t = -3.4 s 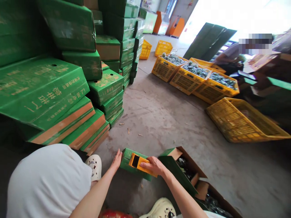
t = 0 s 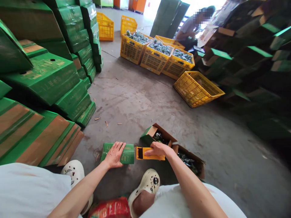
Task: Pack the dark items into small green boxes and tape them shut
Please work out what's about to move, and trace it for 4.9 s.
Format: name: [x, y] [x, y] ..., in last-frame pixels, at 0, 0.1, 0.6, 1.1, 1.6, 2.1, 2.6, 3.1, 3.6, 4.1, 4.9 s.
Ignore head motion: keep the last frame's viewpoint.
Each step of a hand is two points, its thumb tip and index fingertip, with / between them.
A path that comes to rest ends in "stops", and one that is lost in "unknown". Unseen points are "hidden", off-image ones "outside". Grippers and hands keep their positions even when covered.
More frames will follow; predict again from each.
orange tape dispenser: [150, 154] [149, 154] [145, 153] [154, 157] [146, 155] [144, 149] [139, 139] [130, 154] [139, 160] [137, 158] [130, 155]
small green box: [118, 154] [118, 154] [117, 154] [116, 157] [116, 155] [118, 154] [115, 153] [114, 154] [114, 154] [114, 154] [112, 147]
left hand: [121, 163]/[125, 144] [121, 163]/[125, 144] [126, 164]/[131, 144] [126, 163]/[132, 145] [127, 163]/[132, 145] [117, 164]/[126, 144] [116, 143]/[113, 140] [119, 146]/[120, 147] [105, 142]/[106, 143] [106, 142]/[107, 143] [115, 157]/[111, 140]
right hand: [146, 154]/[152, 154] [145, 154]/[151, 154] [142, 155]/[147, 151] [154, 158]/[157, 155] [146, 156]/[149, 154] unknown

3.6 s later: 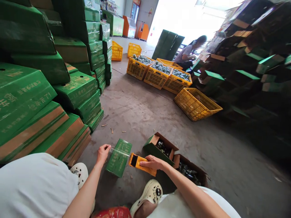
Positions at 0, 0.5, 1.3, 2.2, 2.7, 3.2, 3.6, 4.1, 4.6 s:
orange tape dispenser: [142, 165] [140, 164] [133, 159] [136, 159] [129, 157] [141, 162] [137, 163] [119, 153] [115, 151]
small green box: [119, 157] [119, 157] [118, 151] [113, 153] [110, 151] [122, 157] [119, 155] [108, 154] [110, 149]
left hand: [111, 146]/[111, 148] [111, 148]/[112, 149] [119, 163]/[116, 146] [109, 158]/[107, 142] [108, 148]/[102, 143] [117, 151]/[116, 150] [124, 171]/[119, 151] [106, 155]/[104, 146] [109, 165]/[102, 148]
right hand: [140, 164]/[147, 168] [137, 163]/[144, 167] [131, 160]/[136, 163] [134, 160]/[138, 162] [128, 158]/[131, 160] [139, 163]/[143, 165] [135, 164]/[139, 164] [117, 153]/[121, 156] [112, 150]/[115, 154]

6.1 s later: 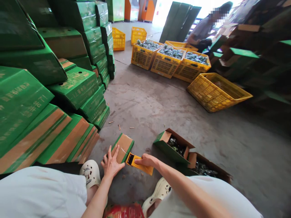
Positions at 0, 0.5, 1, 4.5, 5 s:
orange tape dispenser: [139, 163] [144, 153] [147, 164] stops
small green box: [121, 150] [123, 149] [127, 145] [55, 66] [55, 66]
left hand: [122, 162]/[118, 145] [125, 161]/[119, 144] [121, 146]/[118, 139] [146, 166]/[144, 163] [171, 151]/[172, 150]
right hand: [137, 164]/[143, 165] [139, 160]/[141, 158] [131, 146]/[131, 141] unknown

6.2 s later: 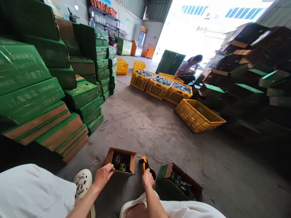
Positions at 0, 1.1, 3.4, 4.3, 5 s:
left hand: [112, 169]/[114, 169] [107, 161]/[107, 150] [113, 156]/[110, 150] [110, 160]/[109, 153] [118, 173]/[120, 155]
right hand: [147, 172]/[146, 171] [117, 161]/[117, 154] unknown

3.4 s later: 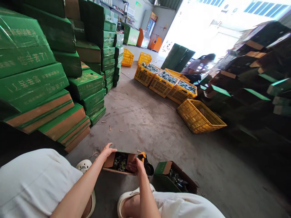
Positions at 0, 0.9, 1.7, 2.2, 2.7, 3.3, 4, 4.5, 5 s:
orange tape dispenser: [146, 164] [146, 164] [146, 164] [146, 164] [144, 158] [122, 154] stops
small green box: [121, 163] [119, 157] [121, 158] [119, 159] [121, 159] [118, 161] stops
left hand: [115, 151]/[112, 145] [111, 155]/[111, 147] [118, 167]/[121, 151] [113, 164]/[120, 153] [115, 163]/[121, 153] [116, 169]/[119, 158] [114, 149]/[113, 152] [114, 148]/[112, 152] [115, 150]/[114, 153]

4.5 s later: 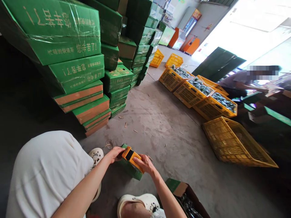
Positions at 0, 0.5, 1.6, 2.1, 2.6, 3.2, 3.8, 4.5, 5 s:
orange tape dispenser: [134, 159] [134, 160] [137, 162] [137, 160] [139, 163] [142, 164] [148, 171] [159, 184] [161, 185]
small green box: [130, 163] [130, 163] [130, 163] [131, 163] [132, 162] [138, 166] [136, 164] stops
left hand: [128, 149]/[124, 152] [129, 152]/[126, 153] [110, 141]/[111, 142] unknown
right hand: [134, 158]/[138, 163] [133, 159]/[138, 163] [136, 161]/[142, 166] [136, 161]/[142, 166] [136, 161]/[142, 167] [137, 163]/[143, 168] [142, 169]/[148, 174] [153, 182]/[158, 183] [153, 182]/[157, 182]

